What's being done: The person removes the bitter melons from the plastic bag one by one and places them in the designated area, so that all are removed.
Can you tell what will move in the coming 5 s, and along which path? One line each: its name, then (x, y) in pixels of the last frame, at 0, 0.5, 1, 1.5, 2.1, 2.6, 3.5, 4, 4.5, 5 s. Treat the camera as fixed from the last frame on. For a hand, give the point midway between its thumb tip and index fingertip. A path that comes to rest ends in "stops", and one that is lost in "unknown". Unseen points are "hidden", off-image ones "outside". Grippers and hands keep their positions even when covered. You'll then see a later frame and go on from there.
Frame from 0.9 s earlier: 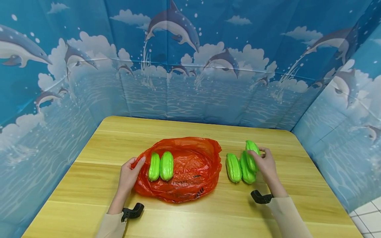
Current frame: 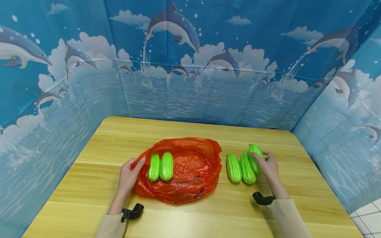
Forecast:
green bitter melon: (256, 159) (257, 161) (258, 162) (259, 162) (258, 163) stops
right hand: (262, 151) (264, 153) (266, 155) (267, 157) (266, 158) (266, 159) (267, 160) (268, 160) (266, 151) (255, 142)

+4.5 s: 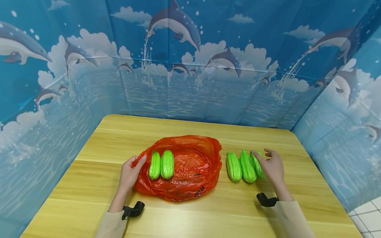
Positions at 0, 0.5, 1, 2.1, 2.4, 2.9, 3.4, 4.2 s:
right hand: (266, 150) (255, 141) (242, 137) (205, 140) (198, 144) (188, 148) (183, 152) (176, 155)

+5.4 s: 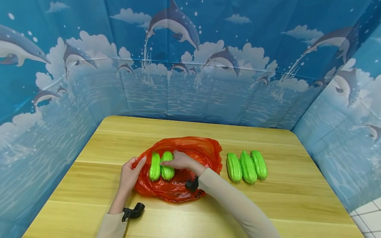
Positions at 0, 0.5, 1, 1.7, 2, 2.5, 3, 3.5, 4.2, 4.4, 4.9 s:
green bitter melon: (167, 166) (168, 166) (170, 166) (170, 164) (171, 164) (174, 162) (177, 158) (181, 154) (189, 150) (192, 149) (200, 146)
right hand: (173, 162) (173, 162) (174, 162) (174, 159) (176, 157) (178, 155) (181, 151) (186, 147) (193, 143) (197, 141) (205, 139)

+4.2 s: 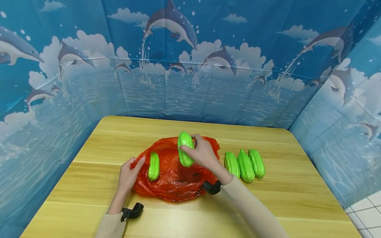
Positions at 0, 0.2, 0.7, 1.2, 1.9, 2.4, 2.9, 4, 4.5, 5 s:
green bitter melon: (186, 149) (190, 147) (198, 145) (206, 145) (219, 143) (228, 143) (238, 143) (261, 150) (268, 154) (269, 157)
right hand: (191, 142) (195, 140) (203, 138) (212, 138) (225, 136) (235, 136) (245, 137) (269, 143) (276, 147) (278, 150)

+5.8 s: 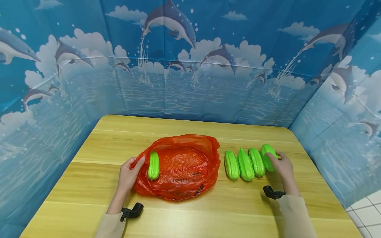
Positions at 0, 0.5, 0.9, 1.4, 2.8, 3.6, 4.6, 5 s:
right hand: (278, 152) (278, 155) (278, 156) (277, 156) (277, 156) (283, 151) (268, 138) (256, 137)

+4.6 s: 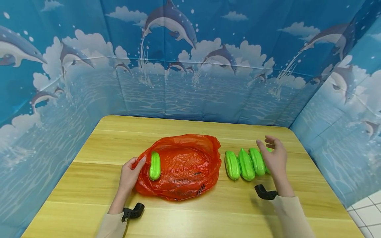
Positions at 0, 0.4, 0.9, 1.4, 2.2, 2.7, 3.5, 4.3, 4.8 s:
right hand: (268, 138) (257, 137) (243, 139) (230, 141) (211, 145) (201, 147) (184, 150) (175, 154) (172, 156)

